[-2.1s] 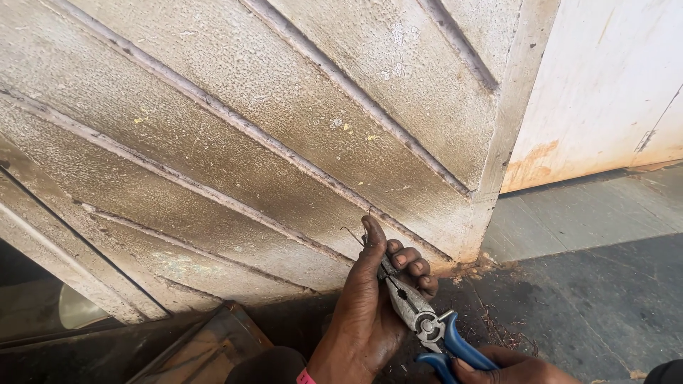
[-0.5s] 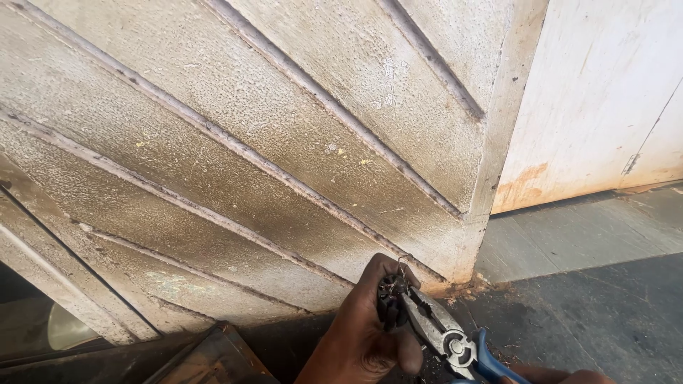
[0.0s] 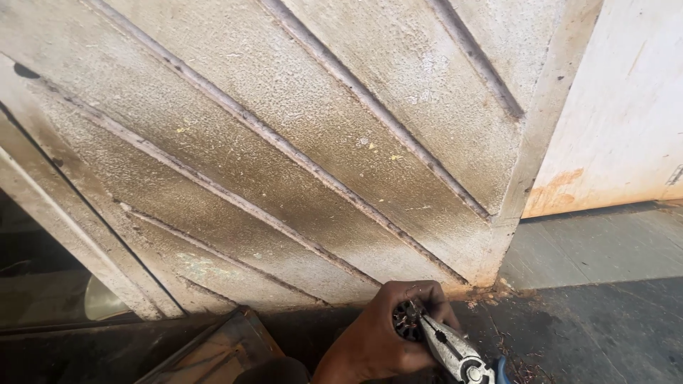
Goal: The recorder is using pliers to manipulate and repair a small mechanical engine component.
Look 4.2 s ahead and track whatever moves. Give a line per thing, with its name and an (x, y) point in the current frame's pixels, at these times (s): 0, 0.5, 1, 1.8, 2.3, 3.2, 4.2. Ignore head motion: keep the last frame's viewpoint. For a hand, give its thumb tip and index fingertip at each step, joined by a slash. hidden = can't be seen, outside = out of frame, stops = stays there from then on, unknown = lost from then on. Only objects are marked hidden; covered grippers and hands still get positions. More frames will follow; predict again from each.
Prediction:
blue-handled pliers: hidden (477, 328) (516, 291) (550, 335) (549, 342) (493, 306) (469, 358)
small motor armature: (410, 319) (401, 292) (385, 288) (399, 316) (386, 311) (396, 291) (409, 292)
left hand: (449, 356)/(431, 327) (434, 307)/(406, 298) (437, 295)/(410, 301) (459, 350)/(425, 334) (446, 343)/(412, 333) (444, 305)/(423, 301) (444, 290)/(423, 282)

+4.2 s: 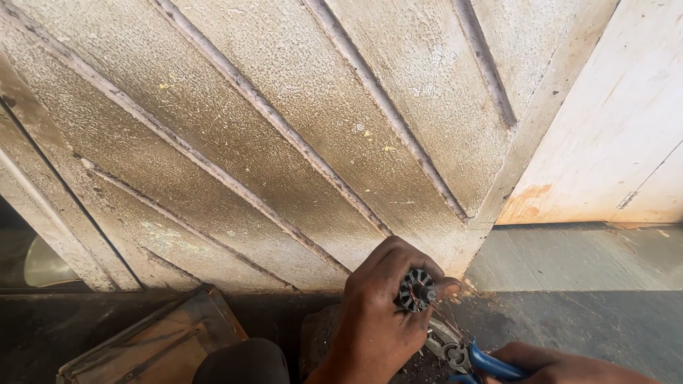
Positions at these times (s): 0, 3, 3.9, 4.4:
blue-handled pliers: (459, 357) hidden (451, 349) (446, 367)
small motor armature: (415, 290) (395, 268) (409, 271) (407, 285)
left hand: (452, 291)/(432, 281) (399, 236)/(419, 272) (423, 253)/(437, 287) (434, 282)/(410, 301)

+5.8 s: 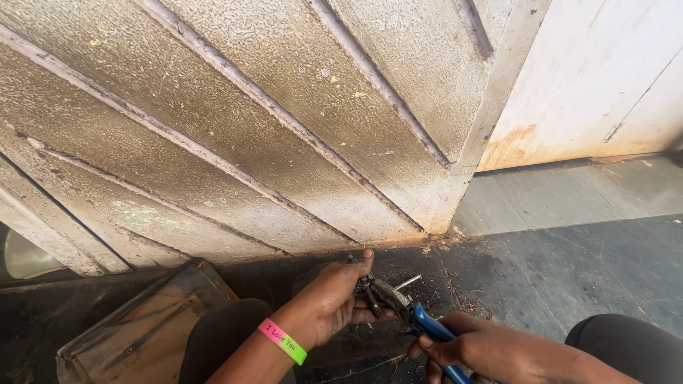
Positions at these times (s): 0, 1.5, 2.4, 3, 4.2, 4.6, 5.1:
blue-handled pliers: (416, 316) (492, 287) (423, 303) (426, 298) (466, 286) (449, 316) (450, 313)
small motor armature: (362, 282) (357, 288) (377, 274) (372, 248) (339, 317) (371, 299) (382, 290)
left hand: (370, 250)/(382, 285) (353, 264)/(366, 275) (369, 246)/(373, 260) (387, 241)/(377, 260) (334, 290)/(345, 295) (367, 274)/(378, 283) (382, 256)/(387, 286)
right hand: (426, 343)/(419, 352) (485, 300)/(495, 308) (422, 311)/(421, 327) (421, 315)/(433, 330) (466, 301)/(482, 306) (456, 325)/(448, 345) (458, 321)/(450, 349)

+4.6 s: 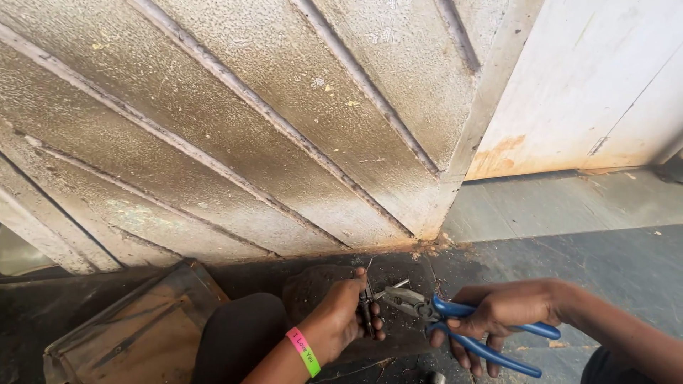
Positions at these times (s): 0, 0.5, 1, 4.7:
blue-handled pliers: (440, 315) (441, 312) (444, 307) (470, 285)
small motor armature: (364, 300) (375, 290) (379, 271) hidden
left hand: (360, 275)/(370, 284) (375, 257)/(379, 285) (393, 263)/(390, 279) unknown
right hand: (447, 324)/(438, 343) (448, 320)/(441, 347) (451, 315)/(460, 338) (465, 295)/(474, 299)

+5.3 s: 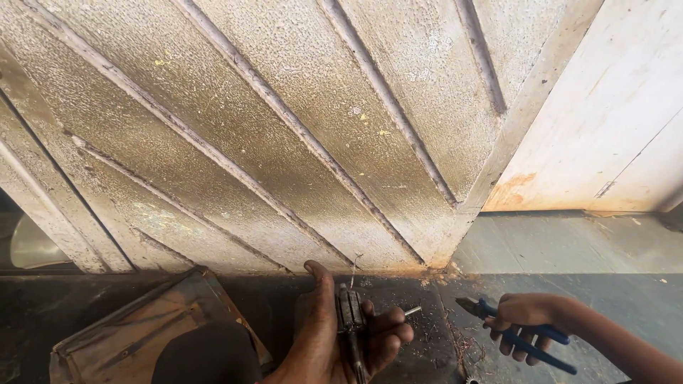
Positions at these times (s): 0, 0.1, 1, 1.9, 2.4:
blue-handled pliers: (496, 317) (494, 316) (496, 338) (480, 298) (429, 339)
small motor armature: (350, 316) (352, 316) (364, 309) (367, 301) (369, 285)
left hand: (310, 268)/(359, 306) (314, 271)/(359, 306) (334, 266)/(376, 303) (334, 259)/(377, 295) (337, 239)/(380, 283)
right hand: (488, 323)/(498, 340) (486, 325)/(495, 340) (500, 345)/(503, 352) (484, 302)/(484, 312) (463, 383)/(430, 382)

